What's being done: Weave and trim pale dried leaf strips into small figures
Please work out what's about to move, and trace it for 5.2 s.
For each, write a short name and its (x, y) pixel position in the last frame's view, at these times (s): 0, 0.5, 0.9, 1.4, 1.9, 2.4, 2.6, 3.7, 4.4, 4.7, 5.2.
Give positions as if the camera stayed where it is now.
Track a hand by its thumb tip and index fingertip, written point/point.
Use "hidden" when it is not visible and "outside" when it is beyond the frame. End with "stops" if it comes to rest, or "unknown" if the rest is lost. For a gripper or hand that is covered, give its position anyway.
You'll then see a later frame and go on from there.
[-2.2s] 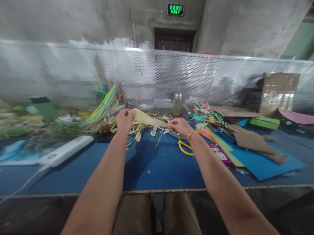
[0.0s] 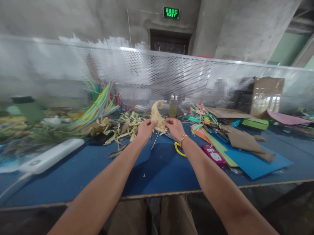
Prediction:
pale dried corn husk: (156, 116) (146, 120) (139, 117) (136, 114) (134, 114) (138, 117) (139, 117) (141, 117) (144, 121) (147, 118) (160, 132)
yellow and red scissors: (179, 148) (179, 148) (181, 148) (181, 142) (151, 136) (156, 136) (155, 135) (157, 136) (180, 138) (185, 139) (188, 140)
left hand: (159, 122)/(156, 125) (156, 123)/(153, 127) (148, 116)/(147, 124) (144, 112)/(144, 114) (143, 113)/(142, 116) (149, 116)/(146, 116) (149, 116)/(147, 117) (153, 118)/(149, 119) (156, 124)/(153, 124) (155, 123)/(152, 124) (163, 131)/(162, 132)
right hand: (163, 123)/(162, 123) (168, 124)/(169, 126) (184, 150)/(183, 142) (177, 146)/(172, 135) (148, 136)/(151, 131) (152, 134)/(155, 130) (153, 133)/(154, 130) (155, 133)/(156, 130) unknown

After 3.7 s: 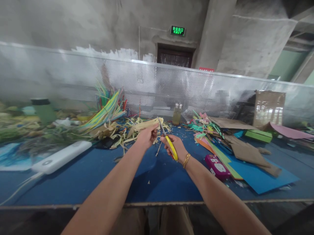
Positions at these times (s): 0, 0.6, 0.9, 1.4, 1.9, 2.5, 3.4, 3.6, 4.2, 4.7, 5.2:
pale dried corn husk: (149, 124) (150, 127) (153, 125) (165, 139) (159, 139) (157, 138) (169, 135) (169, 136) (184, 132) (164, 137) (156, 133)
yellow and red scissors: (169, 143) (185, 146) (190, 147) (195, 149) stops
left hand: (160, 125)/(155, 126) (162, 131)/(159, 131) (161, 130)/(158, 131) (169, 139)/(167, 139) (156, 126)/(154, 124) (145, 120)/(143, 121) (169, 139)/(165, 139) (169, 141)/(165, 141) (129, 117)/(130, 117) (166, 132)/(167, 135) (151, 125)/(149, 121)

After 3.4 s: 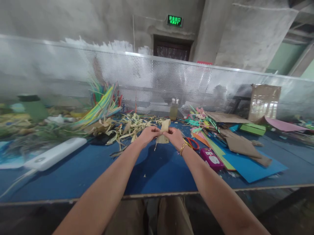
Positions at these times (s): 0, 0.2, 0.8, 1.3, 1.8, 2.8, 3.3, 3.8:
pale dried corn husk: (164, 130) (165, 131) (180, 127) (160, 132) (152, 128) (157, 127) (151, 129) (145, 131)
left hand: (164, 134)/(160, 134) (164, 135)/(161, 135) (123, 112)/(124, 112) (161, 127)/(163, 130) (146, 120)/(144, 117) (152, 120)/(155, 119) (145, 119)/(144, 116) (135, 118)/(135, 117)
right hand: (163, 133)/(163, 133) (163, 135)/(162, 134) (178, 126)/(178, 126) (158, 135)/(158, 138) (157, 138)/(156, 141) (162, 133)/(163, 138) (156, 136)/(158, 141) (161, 131)/(162, 137)

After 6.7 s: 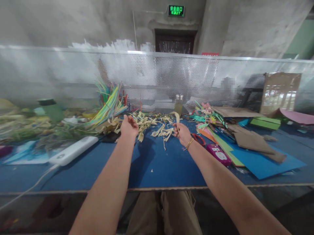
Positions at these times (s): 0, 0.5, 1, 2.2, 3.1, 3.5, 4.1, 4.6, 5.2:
pale dried corn husk: (177, 120) (172, 125) (167, 126) (167, 126) (159, 126) (158, 124) (168, 121) (162, 119) (165, 125)
left hand: (127, 113)/(132, 118) (166, 130)/(165, 128) (167, 132)/(163, 133) (166, 130)/(164, 132) (153, 118)/(151, 116) (146, 115)/(143, 113) (139, 113)/(139, 113) (165, 128)/(162, 130) (165, 128)/(164, 128)
right hand: (175, 124)/(174, 126) (170, 126)/(171, 125) (166, 130)/(167, 129) (165, 131)/(167, 130) (164, 134)/(165, 136) (168, 131)/(168, 133) (174, 127)/(173, 127) (166, 130)/(167, 130) (167, 129)/(168, 129)

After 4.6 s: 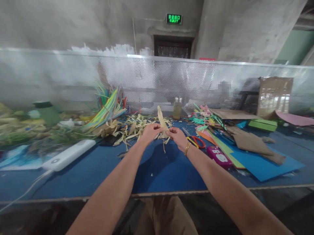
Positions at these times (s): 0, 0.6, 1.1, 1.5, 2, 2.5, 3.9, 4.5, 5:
pale dried corn husk: (162, 121) (165, 127) (167, 129) (167, 131) (169, 128) (178, 127) (184, 119) (176, 119) (168, 122)
narrow pale husk strip: hidden hidden hidden hidden hidden hidden (141, 121) (160, 120) (160, 127)
right hand: (165, 132)/(167, 132) (166, 131)/(168, 131) (166, 131)/(168, 132) (165, 133)/(166, 132) (168, 132)/(168, 133) (177, 125)/(178, 126) (181, 126)/(179, 126) (169, 129)/(170, 128) (164, 134)/(168, 134)

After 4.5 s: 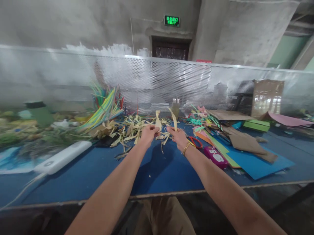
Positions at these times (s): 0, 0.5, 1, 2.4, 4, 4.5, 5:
pale dried corn husk: (174, 119) (167, 123) (165, 124) (170, 121) hidden hidden hidden
narrow pale husk strip: (158, 121) (158, 128) (154, 129) (160, 124) (144, 125) hidden hidden
left hand: (161, 129)/(157, 129) (164, 129)/(162, 129) (149, 121)/(146, 123) (164, 129)/(162, 131) (151, 131)/(151, 131) (141, 133)/(140, 134) (159, 127)/(158, 122)
right hand: (167, 129)/(168, 129) (163, 135)/(166, 135) (162, 135)/(164, 136) (165, 133)/(168, 132) unknown

